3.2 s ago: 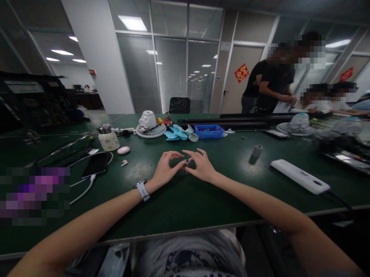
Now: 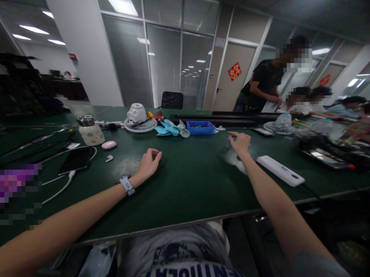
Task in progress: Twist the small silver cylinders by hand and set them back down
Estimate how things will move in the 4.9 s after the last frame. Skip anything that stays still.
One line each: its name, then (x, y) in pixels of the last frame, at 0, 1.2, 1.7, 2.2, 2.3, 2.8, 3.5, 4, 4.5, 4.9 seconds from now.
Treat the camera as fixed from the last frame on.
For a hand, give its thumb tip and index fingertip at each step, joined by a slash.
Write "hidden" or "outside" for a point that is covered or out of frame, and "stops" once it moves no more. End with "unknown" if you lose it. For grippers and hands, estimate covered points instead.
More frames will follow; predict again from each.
small silver cylinder: hidden (240, 152) (175, 160) (171, 162) (170, 161) (173, 159) (240, 148) stops
tiny dark screw: hidden hidden hidden hidden hidden hidden (166, 163) (166, 163) (199, 154) (221, 147)
left hand: (161, 152)/(159, 153) (161, 154)/(159, 154) (170, 159)/(168, 153) (168, 151)/(164, 147) (166, 155)/(162, 150) (165, 158)/(164, 154) (163, 157)/(162, 156) (157, 155)/(160, 154) stops
right hand: (231, 136)/(229, 132) (235, 150)/(238, 147) (171, 166)/(171, 149) (168, 169)/(169, 150) (168, 169)/(169, 151) (173, 165)/(172, 155) (236, 148)/(239, 145) (210, 139)/(209, 133) (172, 169)/(165, 169) (230, 130)/(228, 125)

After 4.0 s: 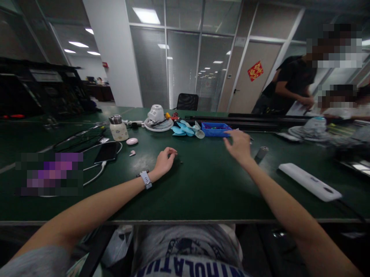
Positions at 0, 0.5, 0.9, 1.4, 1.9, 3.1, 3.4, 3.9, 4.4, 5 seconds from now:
small silver cylinder: (248, 146) (248, 146) (248, 146) (248, 146) (248, 146) (187, 163) (187, 162) (187, 161) (204, 152) (223, 148)
tiny dark screw: (182, 162) (215, 156) (238, 151) (264, 145) (264, 145) hidden hidden hidden hidden hidden
left hand: (174, 154)/(176, 153) (172, 155)/(176, 154) (173, 155)/(176, 154) (173, 155)/(176, 154) (173, 155)/(175, 153) (186, 156)/(183, 150) (189, 157)/(184, 149) (184, 158)/(181, 150) (183, 157)/(181, 151) (179, 154)/(178, 151)
right hand: (226, 141)/(226, 135) (188, 168)/(181, 167) (249, 134)/(247, 128) (267, 145)/(265, 140) (264, 145)/(265, 142) (187, 162)/(184, 154) (186, 164)/(184, 150) (185, 165)/(185, 150) (201, 156)/(202, 148) (233, 142)/(240, 136)

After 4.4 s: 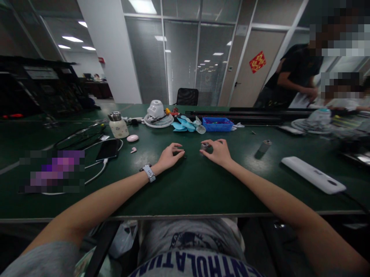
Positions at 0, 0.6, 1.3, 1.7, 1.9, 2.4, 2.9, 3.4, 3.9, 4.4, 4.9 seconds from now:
small silver cylinder: (205, 147) (224, 143) (243, 139) stops
tiny dark screw: hidden (185, 157) (220, 138) (237, 128) (244, 132) hidden hidden hidden hidden hidden hidden
left hand: (184, 153)/(182, 147) (179, 150)/(179, 147) (175, 150)/(177, 147) (175, 150)/(177, 147) (175, 150)/(176, 147) (175, 150)/(176, 147) (175, 150)/(176, 147) (176, 151)/(177, 147) (175, 151)/(176, 147) (175, 151)/(176, 147) (173, 152)/(178, 154)
right hand: (202, 151)/(203, 143) (235, 136)/(242, 130) (196, 161)/(186, 160) (240, 132)/(233, 128) (248, 133)/(243, 128) (246, 134)/(240, 129) (248, 136)/(241, 132) (246, 136)/(238, 130) (247, 134)/(243, 127) (248, 133)/(244, 127) (261, 147)/(265, 143)

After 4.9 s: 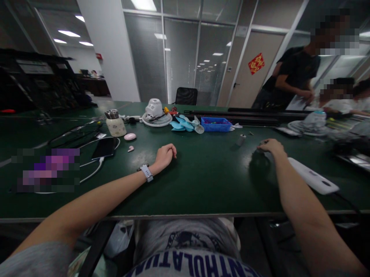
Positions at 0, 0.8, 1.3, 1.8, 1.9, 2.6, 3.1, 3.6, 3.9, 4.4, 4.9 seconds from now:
small silver cylinder: (262, 146) (220, 148) (188, 160) (186, 159) (187, 158) (232, 143) (261, 145) stops
tiny dark screw: hidden hidden hidden hidden hidden (183, 158) (183, 158) (183, 158) (205, 153) (238, 145) (265, 138)
left hand: (171, 151)/(176, 154) (173, 152)/(178, 154) (190, 155)/(187, 147) (183, 150)/(178, 144) (183, 157)/(181, 150) (173, 152)/(178, 152) (172, 154)/(177, 155) stops
right hand: (258, 147)/(263, 143) (217, 151)/(219, 145) (186, 167)/(186, 147) (185, 166)/(186, 145) (184, 166)/(184, 150) (229, 148)/(230, 143) (257, 144)/(261, 140) (215, 141)/(212, 134) (186, 165)/(178, 159) (217, 140)/(213, 136) (267, 138)/(268, 136)

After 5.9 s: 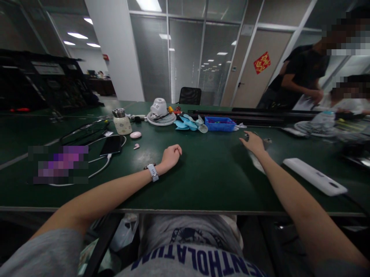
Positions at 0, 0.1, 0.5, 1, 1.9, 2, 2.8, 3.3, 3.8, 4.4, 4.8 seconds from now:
small silver cylinder: (246, 138) (246, 138) (211, 143) (191, 155) (201, 149) (213, 144) (243, 138) stops
tiny dark screw: hidden hidden hidden hidden hidden hidden (186, 155) (219, 142) (244, 132) hidden hidden
left hand: (176, 152)/(181, 155) (177, 152)/(181, 155) (178, 150)/(183, 151) (191, 151)/(187, 140) (186, 151)/(186, 147) (185, 150)/(185, 147) (181, 148)/(182, 146) (180, 150)/(181, 147) stops
right hand: (241, 138)/(245, 131) (242, 139)/(245, 133) (207, 147)/(208, 135) (189, 161)/(190, 141) (199, 153)/(199, 143) (210, 147)/(211, 138) (195, 155)/(190, 147) (217, 143)/(209, 140) (246, 133)/(241, 130) (247, 133)/(242, 131) (246, 135)/(239, 133)

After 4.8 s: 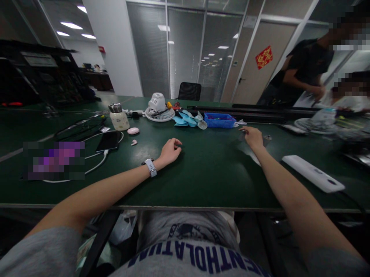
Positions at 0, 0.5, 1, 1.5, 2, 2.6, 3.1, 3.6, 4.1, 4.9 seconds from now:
small silver cylinder: (267, 140) (267, 140) (264, 143) (257, 139) (195, 148) (192, 149) (191, 150) (237, 138) (261, 138) (259, 139)
left hand: (179, 148)/(181, 144) (179, 149)/(180, 144) (179, 149)/(181, 145) (179, 149)/(181, 146) (186, 145)/(185, 143) (193, 146)/(192, 132) (187, 152)/(187, 142) (188, 152)/(187, 142) (189, 152)/(187, 143) (180, 139)/(178, 140)
right hand: (246, 132)/(239, 129) (246, 133)/(240, 129) (259, 143)/(267, 135) (253, 138)/(256, 135) (192, 153)/(192, 140) (189, 157)/(194, 138) (188, 159)/(188, 146) (231, 143)/(233, 136) (254, 140)/(262, 133) (192, 157)/(186, 154)

